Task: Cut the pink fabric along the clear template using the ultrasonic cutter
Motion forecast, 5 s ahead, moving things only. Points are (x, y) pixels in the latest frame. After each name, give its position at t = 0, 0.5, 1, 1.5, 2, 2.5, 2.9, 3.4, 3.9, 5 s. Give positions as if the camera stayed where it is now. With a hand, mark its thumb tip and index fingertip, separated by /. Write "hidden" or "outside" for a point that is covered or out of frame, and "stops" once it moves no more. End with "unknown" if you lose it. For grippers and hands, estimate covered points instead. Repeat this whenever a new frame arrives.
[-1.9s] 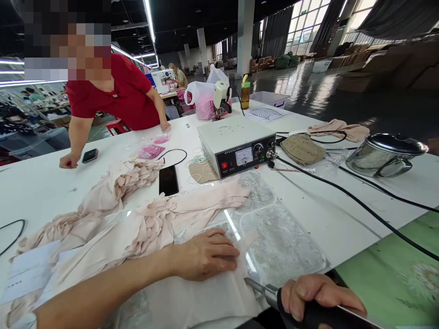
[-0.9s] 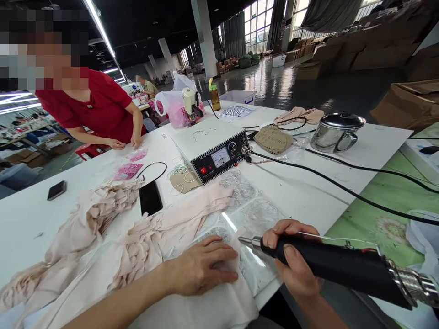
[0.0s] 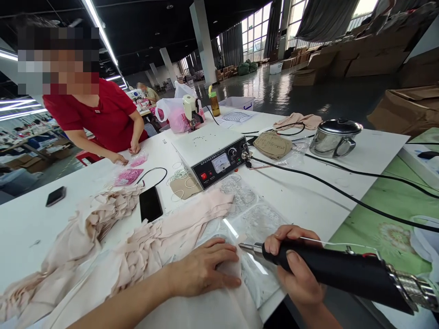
black ultrasonic cutter with metal tip: (333, 269) (324, 265) (310, 259) (303, 254) (300, 268) (296, 268) (299, 286) (298, 286) (328, 293) (310, 287)
pale pink fabric piece: (206, 306) (205, 313) (198, 325) (199, 328) (203, 326) (202, 325) (203, 326) (202, 325) (200, 316) (199, 325)
left hand: (232, 287)/(239, 284) (231, 285)/(239, 286) (231, 286)/(239, 291) (231, 287)/(237, 298) (232, 287)/(236, 305) (232, 287)/(237, 299) (231, 287)/(239, 295) (232, 288)/(240, 292) (230, 287)/(237, 286) (229, 286)/(237, 288)
right hand: (290, 247)/(292, 241) (289, 246)/(291, 239) (287, 245)/(292, 239) (289, 247)/(293, 239) (297, 256)/(299, 256) (287, 257)/(293, 256) (304, 274)/(305, 272) (298, 274)/(301, 271) (302, 275)/(298, 270) (303, 273)/(300, 271)

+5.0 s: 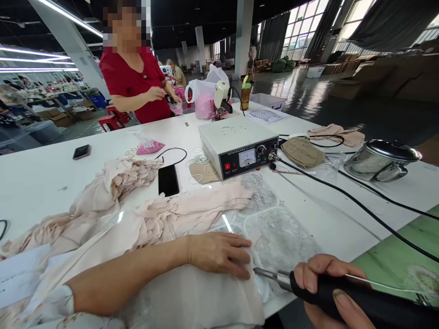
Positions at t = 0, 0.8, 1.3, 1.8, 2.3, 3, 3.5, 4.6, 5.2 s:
black ultrasonic cutter with metal tip: (346, 297) (332, 290) (328, 281) (324, 274) (320, 273) (319, 278) (319, 285) (391, 298) (390, 307)
pale pink fabric piece: (204, 296) (208, 298) (207, 297) (208, 298) (207, 298) (207, 298) (209, 298) (223, 305) (222, 299)
left hand: (238, 272)/(244, 276) (237, 275)/(242, 280) (239, 275)/(243, 280) (238, 276)/(243, 280) (239, 276)/(241, 284) (239, 275)/(243, 281) (239, 274)/(241, 288) outside/(249, 297) (210, 288)/(220, 275)
right hand: (341, 282)/(334, 279) (330, 278)/(331, 275) unknown

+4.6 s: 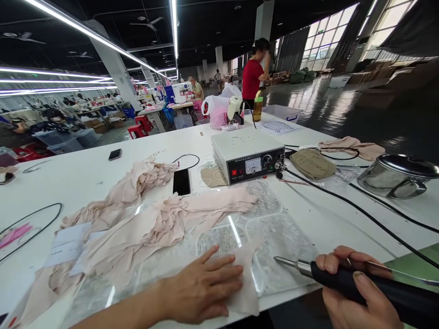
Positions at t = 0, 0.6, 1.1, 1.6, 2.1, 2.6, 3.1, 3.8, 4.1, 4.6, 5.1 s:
black ultrasonic cutter with metal tip: (360, 287) (359, 297) (343, 306) outside stops
pale pink fabric piece: (219, 288) (219, 284) (216, 281) (210, 283) (210, 286) (176, 280) (144, 234) hidden hidden hidden hidden
pale pink fabric piece: hidden hidden hidden hidden hidden hidden hidden (206, 206) (209, 207) (203, 215) (190, 270)
left hand: (230, 317)/(243, 285) (210, 273)/(219, 264) (206, 268)/(206, 271) (204, 261)/(203, 266) (200, 273)/(199, 268) (157, 268)/(160, 268) (120, 232)/(126, 229) (201, 208)/(200, 202) (202, 208)/(201, 202) (195, 225)/(195, 233) (158, 298)/(151, 312)
right hand: (352, 271)/(355, 264) (349, 276)/(353, 267) (323, 292)/(324, 266) (242, 304)/(229, 282) (244, 266)/(237, 250) (205, 246)/(211, 242) (164, 204)/(169, 202) (223, 233)/(222, 228) (221, 229)/(224, 228) (222, 218)/(220, 203) (254, 272)/(229, 254)

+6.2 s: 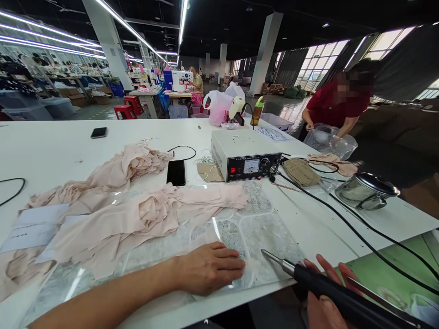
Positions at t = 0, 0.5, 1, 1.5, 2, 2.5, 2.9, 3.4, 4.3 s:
black ultrasonic cutter with metal tip: (340, 295) (323, 279) (320, 281) (313, 274) (310, 268) (303, 263) (313, 275) (315, 276) (298, 275)
left hand: (235, 282)/(243, 277) (233, 278)/(241, 275) (233, 279)/(241, 276) (234, 280)/(241, 276) (234, 279)/(242, 276) (234, 278)/(240, 275) (233, 280)/(240, 275) (230, 279)/(235, 278) (231, 278)/(233, 278)
right hand: (321, 288)/(333, 268) (333, 282)/(340, 269) (339, 286)/(339, 282) (330, 279)/(330, 277) (321, 271)/(324, 271) (316, 268)/(320, 268) (315, 273)/(318, 270) (315, 270)/(318, 268) (311, 272)/(314, 268)

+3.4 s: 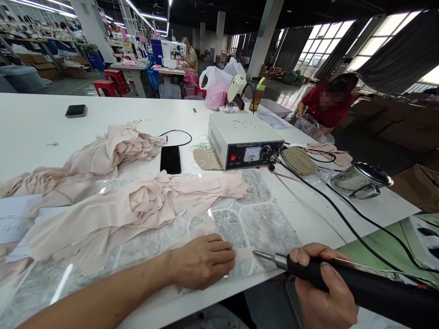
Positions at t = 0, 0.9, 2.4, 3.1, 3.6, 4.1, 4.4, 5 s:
black ultrasonic cutter with metal tip: (340, 280) (325, 276) (323, 279) (323, 284) (332, 284) (342, 285) (342, 280) (343, 275)
pale pink fabric piece: (197, 260) (197, 262) (197, 261) (196, 261) (197, 260) (184, 273) (183, 270) (183, 264)
left hand: (231, 271)/(235, 268) (231, 269)/(233, 268) (231, 268)/(227, 267) (230, 269)/(227, 269) (231, 269)/(229, 268) (223, 257)/(226, 254) (219, 261)/(222, 254) (223, 265)/(237, 263)
right hand: (322, 262)/(324, 260) (317, 265)/(320, 260) (306, 262)/(310, 261) (307, 267)/(311, 266) (312, 264)/(316, 262) (315, 263)/(322, 260) (316, 258)/(321, 256) (318, 256)/(322, 253)

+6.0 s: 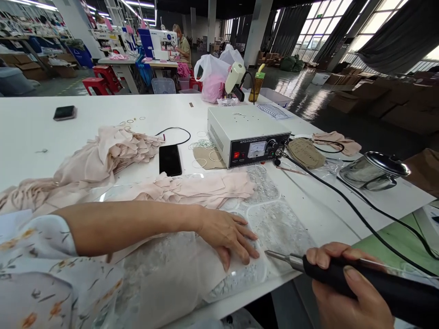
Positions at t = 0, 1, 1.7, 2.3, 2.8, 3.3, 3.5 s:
black ultrasonic cutter with metal tip: (353, 279) (335, 296) (318, 298) hidden hidden hidden (307, 307)
pale pink fabric piece: (189, 272) (185, 277) (183, 279) stops
left hand: (239, 282)/(235, 271) (237, 280)/(238, 271) (228, 274)/(237, 274) (229, 274)/(238, 273) (229, 274)/(238, 274) (229, 274)/(238, 274) (233, 276)/(238, 272)
right hand: (346, 268)/(349, 262) (330, 281)/(332, 284) (316, 285)/(319, 286) unknown

